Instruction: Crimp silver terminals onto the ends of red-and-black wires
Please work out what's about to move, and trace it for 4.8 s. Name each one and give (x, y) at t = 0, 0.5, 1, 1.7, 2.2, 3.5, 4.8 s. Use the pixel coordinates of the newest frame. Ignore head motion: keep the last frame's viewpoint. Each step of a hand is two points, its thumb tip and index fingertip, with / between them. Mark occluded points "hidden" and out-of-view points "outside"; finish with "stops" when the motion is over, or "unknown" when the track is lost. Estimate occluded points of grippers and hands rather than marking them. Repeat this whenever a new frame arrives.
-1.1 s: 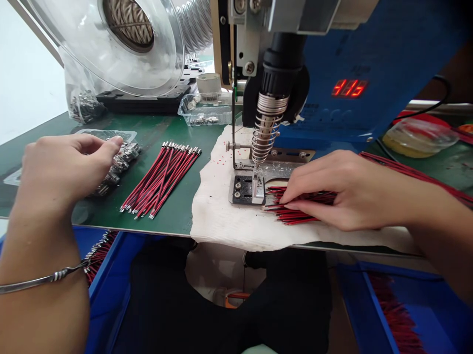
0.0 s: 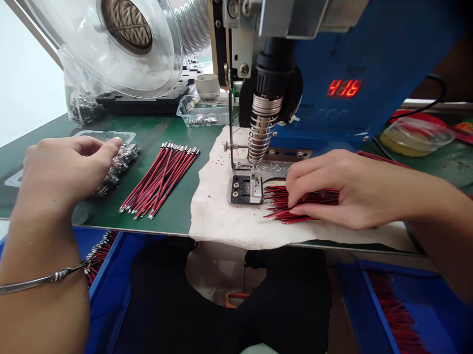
red-and-black wire: hidden hidden hidden (289, 199) (271, 207) (262, 221) (253, 210)
right hand: (297, 208)/(299, 217) (292, 201)/(292, 209) (294, 199)/(294, 208) (298, 198)/(295, 207) (278, 204)/(269, 211) (280, 215)/(274, 224) (271, 209)/(273, 213)

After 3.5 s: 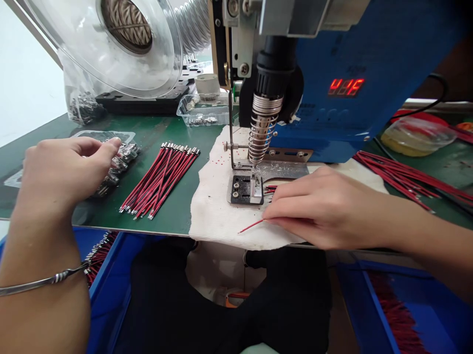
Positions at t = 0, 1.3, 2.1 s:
red-and-black wire: (262, 221) (254, 210) (254, 209)
right hand: (281, 215)/(274, 224) (272, 209)/(273, 213) (273, 209)/(272, 212)

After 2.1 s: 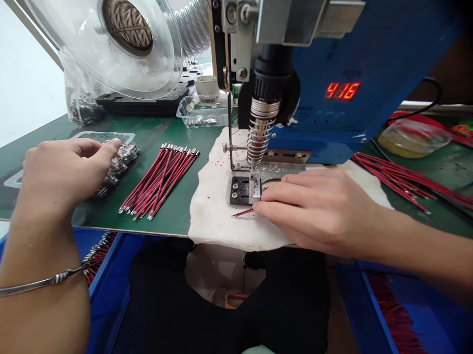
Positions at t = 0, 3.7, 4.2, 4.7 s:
red-and-black wire: (253, 209) (390, 178) (413, 186) (424, 187)
right hand: (271, 210)/(271, 213) (386, 175)/(379, 177) (404, 178)/(399, 177) (411, 181)/(402, 180)

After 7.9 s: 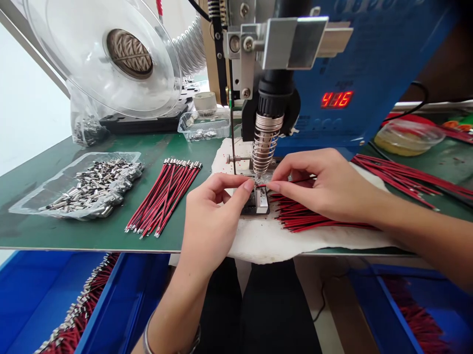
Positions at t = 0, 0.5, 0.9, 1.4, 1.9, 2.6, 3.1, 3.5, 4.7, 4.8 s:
red-and-black wire: (271, 185) (270, 184) (270, 184) (270, 183) (270, 184) (271, 183) (278, 182) stops
left hand: (255, 180)/(249, 187) (254, 181)/(249, 188) (254, 180)/(249, 189) (253, 180)/(249, 187) (255, 181)/(249, 188) (253, 181)/(249, 188) (255, 179)/(250, 190) (253, 183)/(249, 190) (243, 173)/(241, 198) (244, 174)/(241, 199)

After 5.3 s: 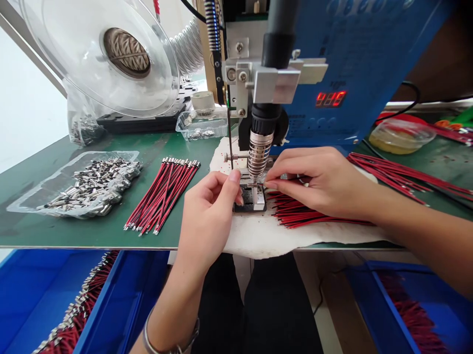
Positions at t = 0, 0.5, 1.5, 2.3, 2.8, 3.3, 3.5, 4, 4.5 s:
red-and-black wire: (276, 180) (277, 180) (277, 182) (214, 202) (168, 192) hidden hidden hidden hidden
small silver terminal: (254, 183) (255, 183) (254, 183) (199, 139) hidden hidden hidden hidden hidden
red-and-black wire: hidden hidden hidden hidden hidden (281, 190) (274, 185) stops
left hand: (241, 172)/(239, 199) (239, 172)/(238, 200) (227, 171)/(235, 200) (224, 197)/(230, 190) (177, 178)/(167, 185) (112, 175)/(98, 184) (119, 176)/(108, 190) (114, 177)/(107, 192) (166, 172)/(168, 177)
right hand: (270, 183)/(267, 190) (272, 184)/(267, 191) (276, 184)/(272, 189) (297, 203)/(293, 215) (292, 203)/(287, 210) (284, 191)/(281, 191) (272, 186)/(269, 189) stops

